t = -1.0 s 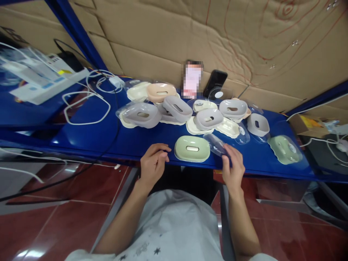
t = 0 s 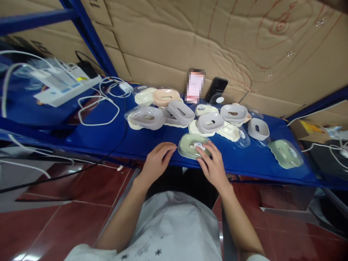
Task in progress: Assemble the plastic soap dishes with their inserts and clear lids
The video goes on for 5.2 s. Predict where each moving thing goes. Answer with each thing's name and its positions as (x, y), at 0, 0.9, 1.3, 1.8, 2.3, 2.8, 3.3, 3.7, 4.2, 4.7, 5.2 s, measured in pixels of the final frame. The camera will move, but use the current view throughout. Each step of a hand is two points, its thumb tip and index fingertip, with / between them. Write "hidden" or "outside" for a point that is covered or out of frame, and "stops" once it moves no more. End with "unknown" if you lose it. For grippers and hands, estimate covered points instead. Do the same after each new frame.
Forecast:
green soap dish: (194, 146) (209, 144) (219, 145) stops
clear lid with sticker: (196, 146) (211, 142) (217, 144) stops
gray slotted insert: (148, 117) (177, 135) (175, 137) (165, 140) (168, 141) (178, 143) (180, 142) (179, 142) (180, 142) (167, 141) (140, 127)
cream soap dish base: (134, 125) (153, 130) (154, 134) (156, 148) (165, 150) hidden hidden hidden hidden hidden hidden
clear lid with sticker: (133, 114) (133, 114) (133, 114) (133, 114) (142, 119) (162, 133) (179, 139) (179, 140) (180, 140) (168, 139) (141, 123)
left hand: (173, 151)/(176, 147) (177, 152)/(184, 146) (160, 152)/(159, 137) (149, 147)/(152, 133) (146, 130)/(143, 117) (153, 143)/(156, 133) (175, 153)/(177, 143) (174, 153)/(177, 144) (175, 153)/(176, 139) (161, 151)/(161, 138) (170, 131)/(176, 120)
right hand: (201, 159)/(197, 147) (191, 162)/(187, 150) (177, 155)/(173, 146) (167, 158)/(165, 149) (181, 158)/(173, 149) (186, 156)/(194, 132) (188, 153)/(190, 137) (189, 153)/(190, 139) (188, 154)/(190, 141) (187, 154)/(184, 139) (188, 121)/(188, 115)

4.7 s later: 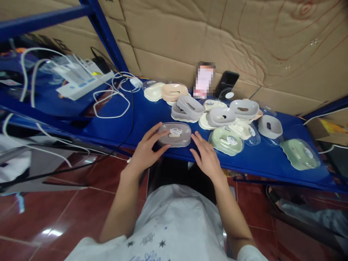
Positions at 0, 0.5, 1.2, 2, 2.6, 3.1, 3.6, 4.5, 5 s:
green soap dish: (226, 141) (226, 141) (226, 141) (226, 141) (226, 141) (226, 141) (226, 141) (223, 146) (205, 143)
clear lid with sticker: (228, 141) (228, 141) (228, 141) (228, 141) (228, 141) (228, 141) (228, 141) (226, 145) (208, 142)
gray slotted insert: (175, 135) (147, 118) stops
clear lid with sticker: (175, 133) (148, 114) stops
gray slotted insert: (190, 107) (192, 106) (204, 116) stops
gray soap dish with cream base: (180, 113) (181, 111) (186, 134) (184, 136) (182, 136) (184, 138) (186, 141) (185, 124) (179, 111)
clear lid with sticker: hidden hidden hidden hidden (171, 93) (187, 128) (188, 139) (186, 121) (180, 107)
gray slotted insert: (221, 117) (221, 117) (221, 117) (221, 117) (221, 117) (221, 117) (221, 117) (221, 117) (228, 117)
cream soap dish base: (241, 129) (241, 129) (241, 129) (241, 129) (241, 129) (241, 129) (241, 129) (241, 129) (250, 130)
left hand: (168, 144)/(168, 131) (177, 125)/(184, 114) (185, 144)/(190, 140) (183, 146)/(186, 142) (182, 145)/(184, 143) (181, 148)/(177, 129) (183, 153)/(181, 131) (185, 135)/(181, 119) (198, 155)/(200, 148)
right hand: (194, 149)/(191, 133) (195, 116)/(196, 110) (190, 146)/(185, 134) (190, 95)/(187, 86) (171, 92)/(175, 86) (193, 140)/(190, 121) (190, 155)/(185, 139) (224, 162)/(228, 147) (223, 127)/(221, 119)

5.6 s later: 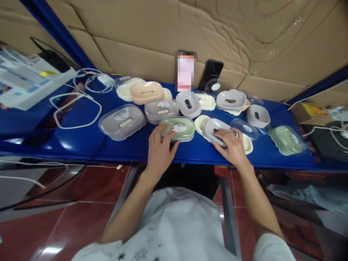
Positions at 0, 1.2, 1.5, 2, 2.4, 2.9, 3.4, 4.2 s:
green soap dish: (178, 129) (168, 131) stops
clear lid with sticker: (179, 128) (169, 129) stops
gray slotted insert: (217, 132) (204, 147) (204, 146) (203, 146) (201, 148) (200, 148) (197, 153) (197, 154)
cream soap dish base: (202, 125) (201, 152) (201, 160) hidden hidden hidden hidden hidden
clear lid with sticker: (204, 99) (204, 99) (204, 99) (204, 99) (205, 99) (207, 110) (198, 151) (198, 152)
cream soap dish base: (246, 144) (229, 146) stops
left hand: (178, 141)/(176, 134) (196, 163)/(200, 150) (195, 162)/(197, 151) (194, 162)/(197, 153) (191, 161)/(195, 154) (190, 161)/(193, 154) (192, 166)/(188, 140) (191, 164)/(193, 142)
right hand: (214, 141)/(214, 135) (208, 162)/(200, 155) (210, 160)/(201, 155) (208, 162)/(201, 153) (207, 107)/(204, 95) (203, 120)/(205, 104) (208, 167)/(205, 149) (199, 169)/(197, 153)

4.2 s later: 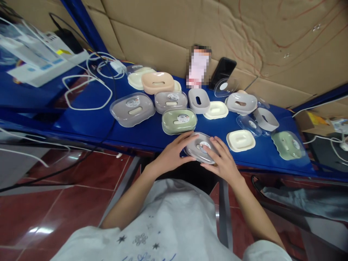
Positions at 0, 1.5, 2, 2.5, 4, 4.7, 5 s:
gray slotted insert: (199, 101) (199, 101) (199, 101) (199, 101) (204, 143) (197, 143) (197, 143)
gray slotted insert: (201, 149) (212, 121) stops
clear lid with sticker: (202, 146) (214, 118) stops
cream soap dish base: (241, 141) (199, 143) (194, 142) (195, 141) (195, 154) (201, 155) (201, 154)
cream soap dish base: (216, 110) (218, 103) (219, 105) (244, 132) (239, 141) stops
left hand: (194, 157)/(199, 136) (189, 155)/(192, 152) (189, 155)/(190, 152) (190, 154)/(192, 151) (187, 155)/(190, 137) (188, 154)/(190, 148) (188, 154)/(191, 147)
right hand: (202, 163)/(203, 146) (230, 119)/(218, 112) (227, 109)/(225, 109) (246, 144)/(244, 139) (212, 162)/(209, 152) (258, 137)/(258, 127) (245, 138)/(254, 127)

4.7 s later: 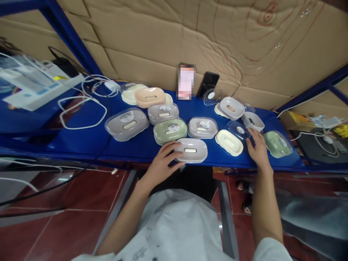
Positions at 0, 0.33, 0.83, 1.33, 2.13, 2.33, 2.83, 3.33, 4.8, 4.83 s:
gray slotted insert: (191, 150) (191, 150) (192, 149) (192, 152) (193, 153) (234, 141) (245, 138) (244, 138) (248, 137) (248, 137)
clear lid with sticker: (238, 130) (236, 130) (235, 132) (193, 149) (194, 151) (236, 140) (246, 136) (246, 136) (249, 136) (249, 136)
peach slotted insert: (150, 97) (150, 97) (150, 97) (150, 97) (150, 97) (150, 97) (157, 94) (165, 95) (207, 152) (207, 152)
left hand: (183, 161)/(184, 155) (183, 161)/(185, 155) (185, 161)/(186, 152) (183, 162)/(183, 144) (185, 164)/(183, 146) (164, 134)/(166, 121) (150, 103)/(155, 96) (158, 104)/(165, 96) (192, 160)/(202, 158) (192, 161)/(202, 159)
right hand: (248, 139)/(247, 130) (237, 140)/(243, 130) (239, 148)/(243, 137) (202, 164)/(200, 149) (201, 165)/(203, 153) (229, 157)/(247, 146) (244, 149)/(253, 138) (244, 148)/(253, 139) (225, 156)/(227, 144) (220, 159)/(220, 148)

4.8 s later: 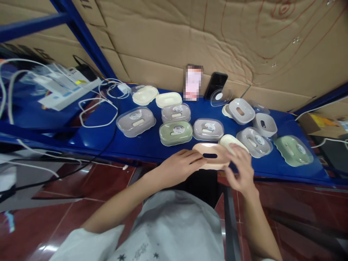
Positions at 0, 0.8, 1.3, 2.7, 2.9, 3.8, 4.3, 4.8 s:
cream soap dish base: (233, 144) (230, 153) hidden hidden hidden hidden hidden hidden
peach slotted insert: (211, 155) (235, 146) (202, 154) (194, 152) (193, 152) (193, 149) (193, 150) (199, 147)
clear lid with sticker: (220, 98) (220, 98) (220, 98) (242, 115) (209, 154) (195, 147) (194, 148) (202, 145)
left hand: (194, 164)/(205, 162) (177, 146)/(180, 139) (196, 167)/(202, 159) (186, 163)/(192, 151) (186, 163)/(190, 147) (184, 160)/(186, 143) (183, 160)/(187, 143) (161, 103)/(168, 97)
right hand: (224, 164)/(224, 152) (229, 156)/(233, 149) (215, 163)/(208, 155) (249, 118)/(247, 123) (230, 155)/(227, 158) (205, 159)/(198, 145) (200, 163)/(194, 149) (205, 160)/(204, 145)

